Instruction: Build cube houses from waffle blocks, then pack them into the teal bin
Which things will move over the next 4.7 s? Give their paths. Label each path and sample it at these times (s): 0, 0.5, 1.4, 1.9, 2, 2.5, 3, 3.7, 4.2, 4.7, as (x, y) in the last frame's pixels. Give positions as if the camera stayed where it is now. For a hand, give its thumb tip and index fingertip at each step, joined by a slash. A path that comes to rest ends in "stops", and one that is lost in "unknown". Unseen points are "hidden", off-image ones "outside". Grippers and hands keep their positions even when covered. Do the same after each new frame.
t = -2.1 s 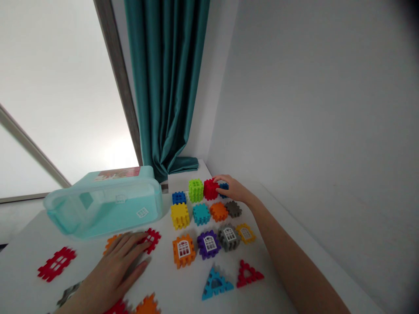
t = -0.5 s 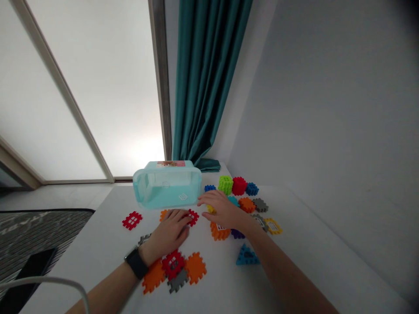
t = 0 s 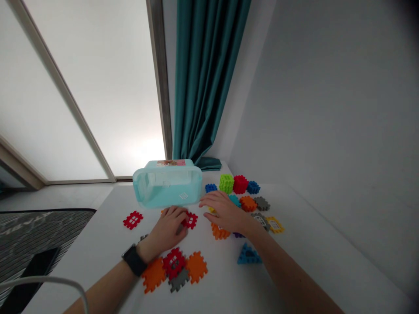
red window waffle tile: (191, 220) (190, 217) (192, 214) (195, 210) (196, 210) (198, 214) (192, 208) stops
left hand: (183, 229)/(188, 223) (187, 224)/(186, 221) (187, 221)/(184, 214) (186, 215)/(190, 219) (187, 217)/(191, 212) (191, 225)/(191, 207) (185, 217)/(185, 200) (185, 219)/(186, 201) (186, 219)/(186, 201) (188, 218)/(188, 203)
right hand: (205, 214)/(200, 210) (205, 214)/(199, 211) (199, 215)/(194, 217) (201, 209)/(195, 207) (202, 207)/(197, 205) (200, 208)/(198, 207) (200, 218)/(195, 208) (202, 217)/(197, 216) (202, 217)/(197, 216) (202, 216)/(195, 212)

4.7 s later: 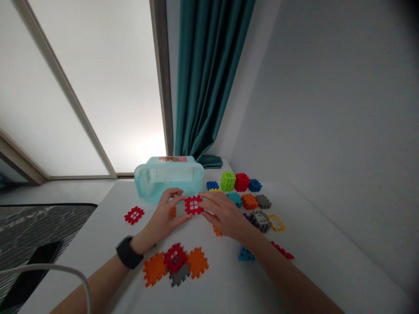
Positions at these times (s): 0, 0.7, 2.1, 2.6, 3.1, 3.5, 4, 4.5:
red window waffle tile: (194, 205) (195, 210) (193, 208) (197, 208) (197, 208) (196, 208) (199, 207) (226, 193)
left hand: (189, 214)/(190, 200) (188, 205)/(189, 211) (190, 214)/(192, 207) (190, 220)/(190, 211) (190, 219)/(190, 202) (189, 219)/(188, 202) (194, 219)/(194, 203) (195, 227)/(197, 218)
right hand: (204, 213)/(196, 209) (201, 206)/(198, 209) (203, 212)/(195, 212) (199, 219)/(197, 202) (199, 219)/(196, 202) (200, 218)/(197, 204) (205, 216)/(201, 209) (232, 201)/(230, 193)

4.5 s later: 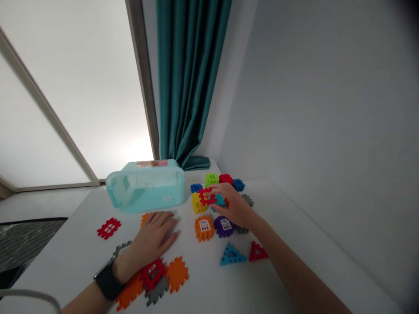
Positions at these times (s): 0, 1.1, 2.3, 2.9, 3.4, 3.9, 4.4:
red window waffle tile: (207, 197) (226, 176) stops
left hand: (176, 235)/(179, 225) (178, 235)/(180, 224) (178, 235)/(180, 224) (175, 236)/(179, 225) (174, 234)/(179, 224) (171, 232)/(174, 225) (125, 239)/(132, 227)
right hand: (213, 205)/(210, 197) (232, 182)/(229, 177) (232, 183)/(228, 177) (229, 186)/(226, 180) (214, 203)/(210, 197) (198, 218)/(191, 212) (171, 235)/(165, 233)

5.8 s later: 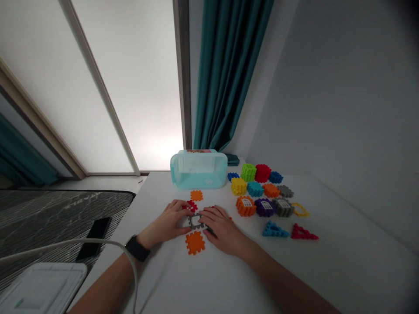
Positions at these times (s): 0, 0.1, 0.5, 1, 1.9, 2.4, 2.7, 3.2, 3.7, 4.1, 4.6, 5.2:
gray waffle tile with white window: (196, 222) (196, 221) (198, 218) (198, 214) (203, 212) (201, 212) (202, 212) (199, 209) (202, 212) stops
left hand: (189, 230)/(195, 217) (190, 230)/(196, 217) (192, 225)/(199, 216) (193, 213)/(195, 213) (198, 220)/(198, 204) (196, 221)/(197, 204) (196, 222)/(197, 204) (194, 218)/(195, 202) (197, 223)/(197, 204) (199, 225)/(199, 208) (196, 213)/(192, 222) (199, 220)/(198, 221)
right hand: (206, 230)/(198, 226) (205, 229)/(198, 225) (203, 225)/(199, 223) (203, 218)/(202, 221) (205, 216)/(208, 226) (212, 221)/(206, 212) (212, 220)/(206, 212) (215, 218)/(211, 203) (212, 220)/(207, 214) (214, 219)/(207, 216) (207, 215)/(203, 217) (215, 220)/(207, 218)

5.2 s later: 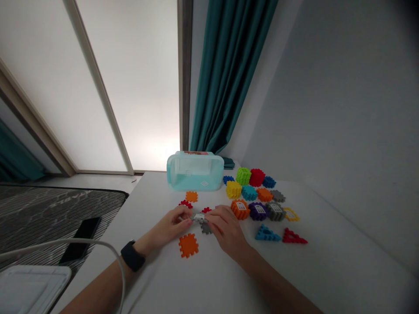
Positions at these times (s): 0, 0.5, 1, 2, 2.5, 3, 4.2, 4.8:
gray waffle tile with white window: (198, 217) (198, 218) (202, 222) (281, 205) (279, 205) (277, 207) (281, 207) (277, 207)
left hand: (194, 222)/(193, 223) (194, 228)/(194, 212) (196, 232)/(197, 214) (220, 228)/(225, 224) (256, 224)/(260, 220) (260, 218)/(262, 215) (260, 216)/(262, 215) (207, 212)/(209, 210)
right hand: (210, 222)/(202, 221) (207, 226)/(200, 216) (205, 232)/(200, 221) (288, 216)/(283, 206) (286, 214)/(280, 206) (283, 216)/(275, 209) (284, 211)/(275, 204) (240, 212)/(231, 208)

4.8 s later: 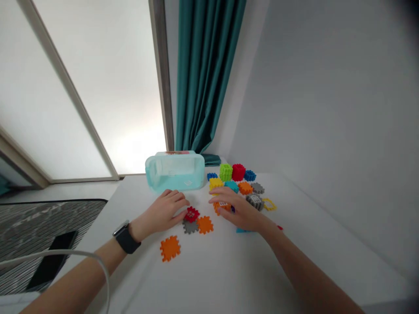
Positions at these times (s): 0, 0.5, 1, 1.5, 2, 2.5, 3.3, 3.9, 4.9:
red window waffle tile: (168, 209) (167, 210) (173, 210) (185, 215) (184, 216) (184, 216) (183, 215) (187, 217) (186, 220)
left hand: (186, 212)/(189, 210) (169, 215)/(170, 207) (174, 217)/(173, 210) (186, 226)/(185, 209) (183, 225)/(182, 208) (185, 227)/(181, 207) (179, 213)/(178, 223) (183, 219)/(181, 225) (187, 232)/(182, 211)
right hand: (218, 209)/(209, 206) (188, 235)/(178, 226) (191, 228)/(183, 213) (194, 218)/(193, 209) (192, 219)/(191, 209) (192, 216)/(191, 211) (196, 222)/(188, 218) (187, 222)/(190, 225) (193, 217)/(196, 203)

